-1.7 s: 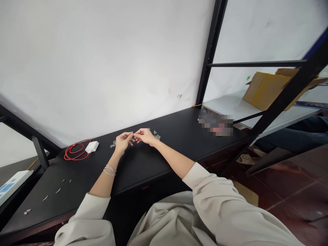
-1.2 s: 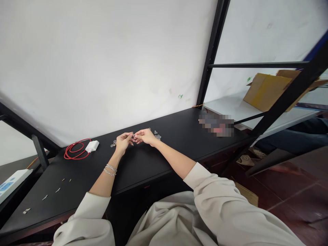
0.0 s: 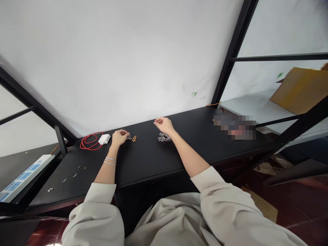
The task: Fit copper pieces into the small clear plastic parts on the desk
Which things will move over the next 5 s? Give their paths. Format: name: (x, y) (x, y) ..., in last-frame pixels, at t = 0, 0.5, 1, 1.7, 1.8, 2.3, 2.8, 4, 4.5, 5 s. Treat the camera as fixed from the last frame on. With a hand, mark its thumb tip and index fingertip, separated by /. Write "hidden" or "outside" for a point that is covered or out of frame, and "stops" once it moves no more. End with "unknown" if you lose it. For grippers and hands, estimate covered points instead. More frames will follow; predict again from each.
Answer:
small clear plastic part: hidden (159, 127) (154, 128) (145, 131) stops
left hand: (129, 133)/(127, 134) (130, 133)/(130, 134) (144, 135)/(143, 133) (146, 132)/(145, 130) (146, 132)/(145, 130) (145, 132)/(146, 130) (145, 133)/(146, 131) (147, 135)/(144, 131) (146, 135)/(143, 130) (146, 135)/(141, 131)
right hand: (154, 125)/(154, 124) (160, 126)/(161, 124) (153, 130)/(151, 128) (146, 132)/(143, 134) (146, 133)/(144, 134) (146, 133)/(145, 136) (147, 134)/(146, 137) (146, 134)/(144, 132) stops

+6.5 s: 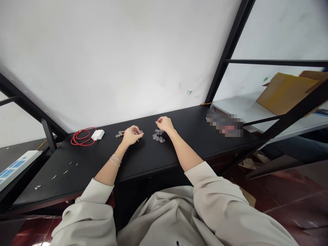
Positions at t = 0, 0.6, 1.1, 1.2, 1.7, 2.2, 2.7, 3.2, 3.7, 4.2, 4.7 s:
small clear plastic part: (141, 132) (135, 128) hidden hidden hidden hidden hidden hidden hidden hidden hidden
small clear plastic part: hidden (144, 127) (146, 126) (146, 126) (150, 120) (147, 120) (141, 127) stops
left hand: (144, 134)/(138, 132) (136, 132)/(135, 128) (132, 133)/(131, 133) (132, 133)/(131, 133) (134, 128)/(133, 128) (139, 128)/(137, 127) (141, 128)/(137, 128) (141, 128)/(138, 129) (143, 132)/(139, 127) (143, 132)/(142, 126) (141, 128)/(140, 125)
right hand: (156, 122)/(157, 123) (143, 128)/(143, 128) (145, 127)/(144, 127) (145, 127)/(144, 127) (151, 118)/(149, 118) (146, 119)/(145, 118) (141, 128)/(141, 125) (139, 129)/(142, 127) (139, 130)/(140, 126) (140, 129)/(140, 126) (145, 123)/(145, 124)

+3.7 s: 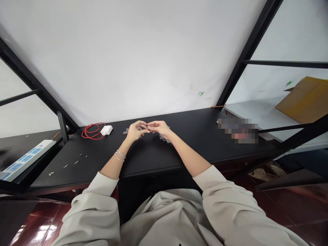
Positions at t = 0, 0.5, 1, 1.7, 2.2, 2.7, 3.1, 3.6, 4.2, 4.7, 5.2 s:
small clear plastic part: (148, 127) (147, 127) (147, 125) (147, 129) (147, 131) (147, 128) (132, 128) (132, 130) hidden hidden hidden
small clear plastic part: hidden hidden hidden (168, 127) (163, 125) (149, 128) stops
left hand: (151, 131)/(147, 125) (150, 130)/(150, 125) (148, 127)/(148, 124) (146, 133)/(147, 129) (146, 131)/(148, 130) (148, 127)/(147, 125) (131, 126)/(131, 126) (133, 129)/(133, 127) (137, 132)/(138, 132) (139, 129)/(139, 130) (150, 130)/(146, 131)
right hand: (147, 128)/(147, 125) (147, 128)/(148, 125) (153, 122)/(152, 123) (170, 118)/(169, 119) (161, 126)/(160, 126) (148, 131)/(147, 129) (149, 131)/(149, 130) (150, 131)/(149, 130) (150, 131)/(149, 130) (149, 131)/(149, 130) (149, 132)/(146, 128)

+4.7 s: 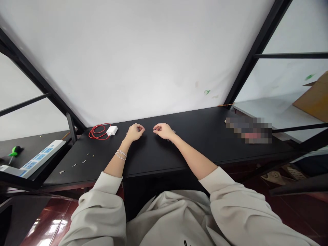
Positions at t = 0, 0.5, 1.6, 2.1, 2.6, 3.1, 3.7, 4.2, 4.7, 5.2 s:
left hand: (144, 130)/(144, 131) (154, 130)/(150, 131) (154, 132)/(152, 131) (154, 135)/(153, 129) (154, 133)/(152, 128) (154, 132)/(152, 128) (152, 132)/(154, 127) (153, 131)/(153, 125) (153, 131)/(153, 126) (155, 131)/(150, 125)

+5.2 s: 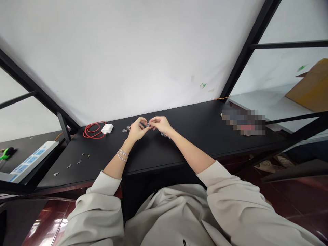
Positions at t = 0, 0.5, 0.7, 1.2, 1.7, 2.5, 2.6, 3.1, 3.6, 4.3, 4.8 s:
small clear plastic part: (148, 124) (148, 125) (149, 124) (148, 123) (131, 122) (134, 126) (134, 126) hidden hidden hidden hidden
left hand: (152, 127)/(146, 122) (151, 128)/(146, 123) (150, 125)/(146, 123) (147, 123)/(145, 126) (133, 122)/(130, 123) (134, 126)/(134, 126) (134, 126)/(134, 126) (136, 125)/(136, 125) (137, 129)/(139, 128) stops
right hand: (147, 124)/(149, 123) (146, 124)/(148, 125) (147, 122)/(149, 124) (153, 116)/(153, 118) (162, 127)/(164, 126) (165, 125)/(161, 121) (165, 125)/(161, 121) (165, 126)/(161, 122) stops

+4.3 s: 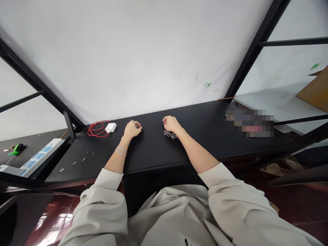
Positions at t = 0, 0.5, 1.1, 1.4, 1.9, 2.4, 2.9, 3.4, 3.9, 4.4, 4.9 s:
small clear plastic part: (164, 122) (164, 123) (155, 121) (153, 124) (153, 124) (152, 125) (152, 124) (152, 125) (151, 122) stops
left hand: (141, 128)/(140, 128) (141, 128)/(141, 128) (150, 125)/(148, 125) (154, 127)/(150, 126) (154, 128)/(150, 126) (155, 130)/(152, 124) (155, 130)/(154, 125) (153, 129)/(155, 125) (152, 127)/(153, 119) (151, 122)/(148, 120) (153, 124)/(150, 119)
right hand: (167, 127)/(162, 122) (166, 126)/(162, 122) (154, 119)/(155, 123) (152, 120)/(153, 124) (151, 122)/(151, 125) (151, 122)/(151, 124) (151, 120)/(152, 125) (150, 120)/(151, 126) (151, 123)/(151, 123) stops

